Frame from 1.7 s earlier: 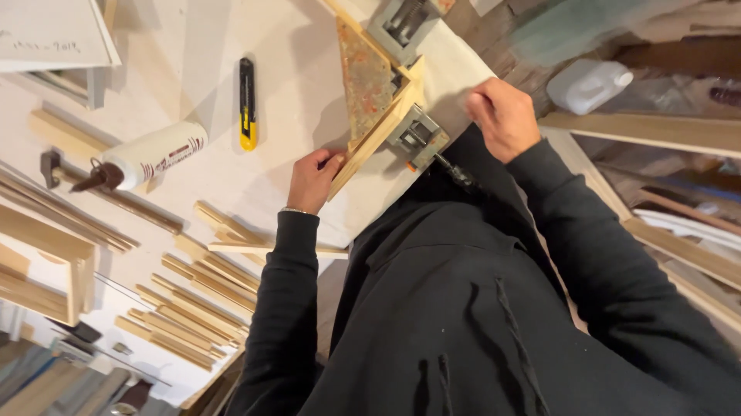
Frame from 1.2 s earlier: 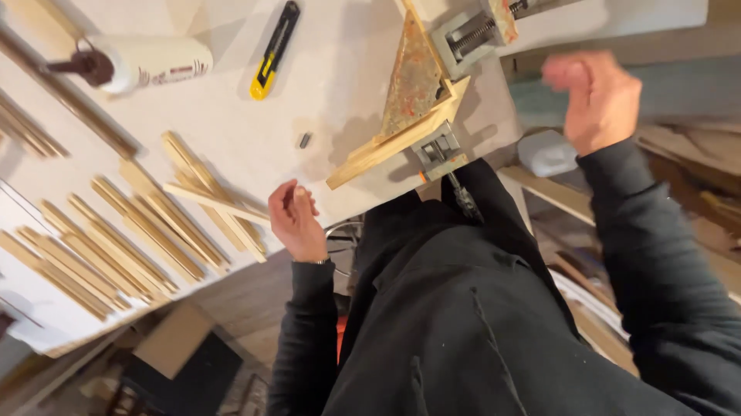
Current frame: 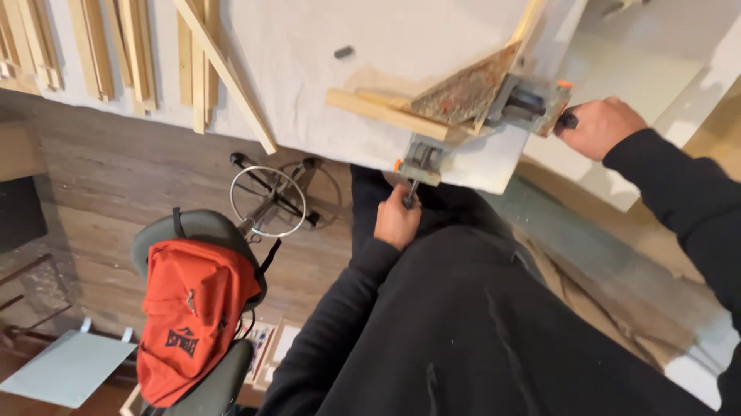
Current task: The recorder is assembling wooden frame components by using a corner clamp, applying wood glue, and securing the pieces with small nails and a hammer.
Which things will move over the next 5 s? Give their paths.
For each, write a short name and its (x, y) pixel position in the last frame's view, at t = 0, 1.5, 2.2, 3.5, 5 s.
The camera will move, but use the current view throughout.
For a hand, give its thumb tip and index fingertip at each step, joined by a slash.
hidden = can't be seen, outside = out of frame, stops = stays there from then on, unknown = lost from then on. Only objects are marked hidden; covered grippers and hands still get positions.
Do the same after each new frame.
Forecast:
metal corner clamp: (480, 125) (373, 156) stops
small gray strip of nails: (343, 52) hidden (325, 239) (313, 191) hidden
left hand: (416, 194)/(412, 192) (364, 216)/(366, 209) (339, 219)/(342, 213) (310, 175)/(307, 175) (213, 156)/(206, 157)
right hand: (561, 127)/(574, 130) (388, 194)/(384, 186) (358, 218)/(368, 206) (349, 178)/(356, 171) outside

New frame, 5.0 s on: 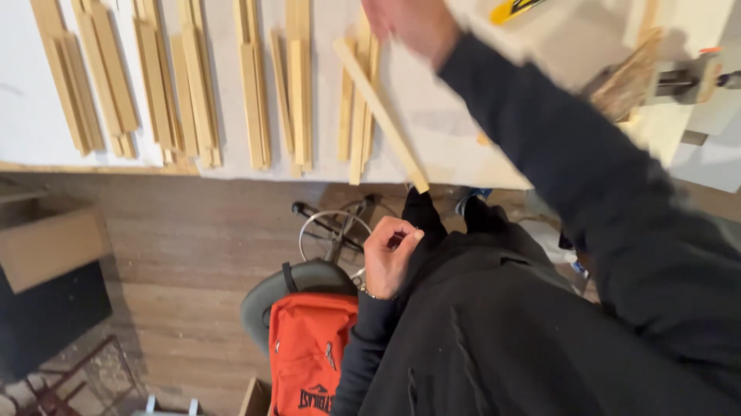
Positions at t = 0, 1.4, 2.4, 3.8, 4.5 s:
left hand: (419, 234)/(413, 235) (720, 277)/outside (713, 225)/(724, 215) (670, 135)/(676, 138) (664, 135)/(670, 135)
right hand: (378, 13)/(389, 36) (687, 263)/(678, 260) (687, 226)/(677, 223) (738, 222)/(729, 235) (710, 231)/(707, 243)

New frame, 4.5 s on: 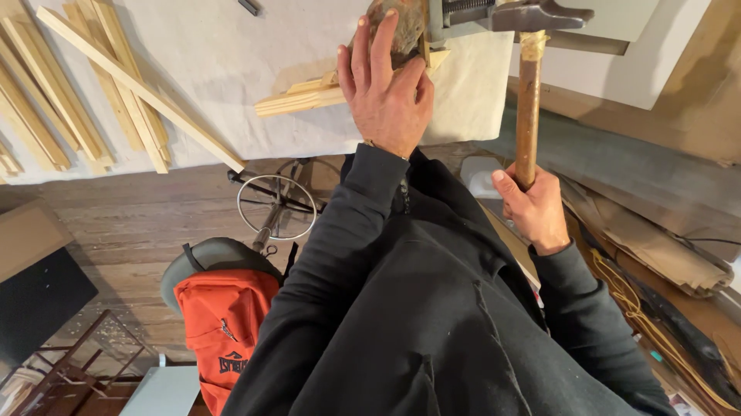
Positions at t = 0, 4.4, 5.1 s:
wooden-handled hammer: (529, 92) (525, 89) outside
left hand: (418, 71)/(419, 71) (415, 19)/(399, 18) (385, 212)/(383, 206)
right hand: (497, 174)/(504, 185) (522, 198)/(549, 159) outside

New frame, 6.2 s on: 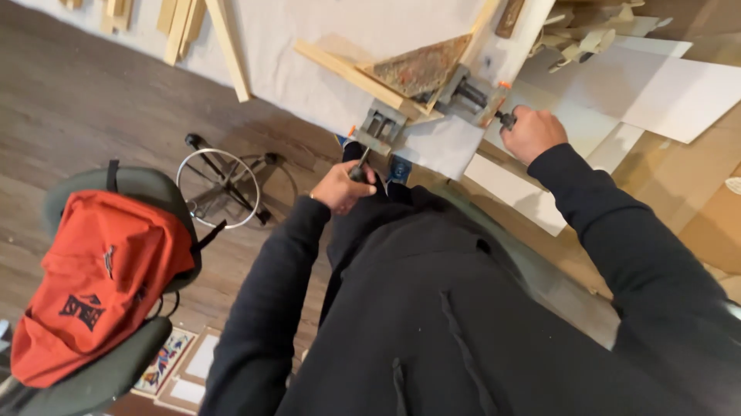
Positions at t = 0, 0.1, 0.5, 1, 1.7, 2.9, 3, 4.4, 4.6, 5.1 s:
metal corner clamp: (428, 106) (430, 109) (432, 120) (432, 117) (434, 119) (416, 116) (417, 117) (443, 117) stops
L-shaped wooden frame piece: (415, 109) (415, 109) (415, 109) (415, 109) (415, 109) (417, 113) (417, 112) (490, 99) (499, 122) (499, 152)
rusty metal triangle: (421, 69) (421, 69) (421, 69) (421, 69) (421, 69) (409, 77) (408, 73) stops
left hand: (373, 189)/(369, 182) (376, 190)/(375, 182) (361, 202)/(349, 188) (365, 201)/(346, 193) (342, 183)/(350, 185) (404, 133)/(370, 111) (405, 132)/(369, 111) (402, 215)/(403, 199) (407, 231)/(407, 216) (414, 247)/(413, 235)
right hand: (504, 128)/(517, 125) (507, 127)/(522, 117) (540, 127)/(523, 152) (544, 126)/(536, 137) (522, 139)/(537, 122) (423, 102)/(413, 48) (419, 99)/(411, 42) (450, 151)/(435, 139) (483, 151)/(462, 141) (529, 165)/(473, 164)

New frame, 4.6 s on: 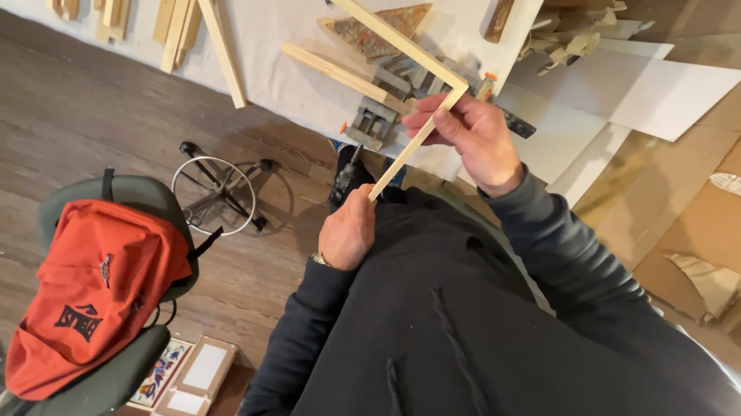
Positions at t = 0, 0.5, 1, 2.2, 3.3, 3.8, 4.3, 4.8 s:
L-shaped wooden frame piece: (460, 87) (458, 109) (263, 376) (221, 190) outside outside outside outside
L-shaped wooden frame piece: (221, 49) (221, 49) (221, 49) (221, 49) outside outside outside outside
left hand: (373, 204)/(373, 189) (381, 222)/(380, 209) (287, 254)/(245, 219) (154, 117)/(131, 98) outside outside outside outside
right hand: (440, 111)/(422, 105) (480, 116)/(428, 121) outside (176, 212)/(163, 177) outside outside outside (91, 43)/(103, 49)

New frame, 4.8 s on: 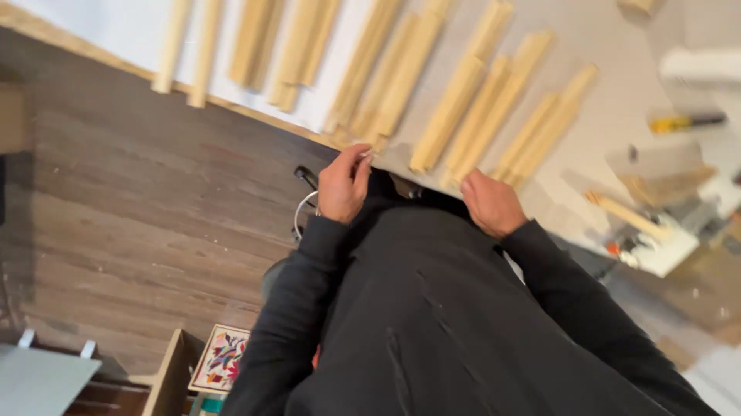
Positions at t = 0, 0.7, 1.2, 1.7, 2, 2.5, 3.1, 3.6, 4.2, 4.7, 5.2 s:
short grooved wooden strip: hidden (598, 136) (605, 162) (633, 243) (631, 253) (652, 237) outside (717, 249) (694, 270) (677, 286) (690, 264)
thin wooden strip: hidden (606, 162) (606, 162) (606, 162) (605, 127) (601, 154) (728, 219) outside (734, 281) (717, 296) (729, 274)
left hand: (362, 157)/(360, 146) (568, 186)/(559, 166) (566, 189)/(560, 189) (583, 211)/(582, 203) (561, 152)/(549, 145) (569, 159)/(562, 148) (667, 201)/(689, 187) (720, 258)/(738, 245) (664, 280)/(670, 245) (615, 270)/(615, 262) (642, 268)/(627, 266)
right hand: (464, 186)/(468, 188) (570, 265)/(574, 269) (606, 295)/(604, 293) (628, 243)/(610, 242) (627, 249)/(610, 248) (651, 235)/(631, 236) (738, 261)/(724, 246) (697, 267)/(700, 269) (660, 277)/(671, 271) (722, 302)/(733, 273) (724, 266)/(715, 251)

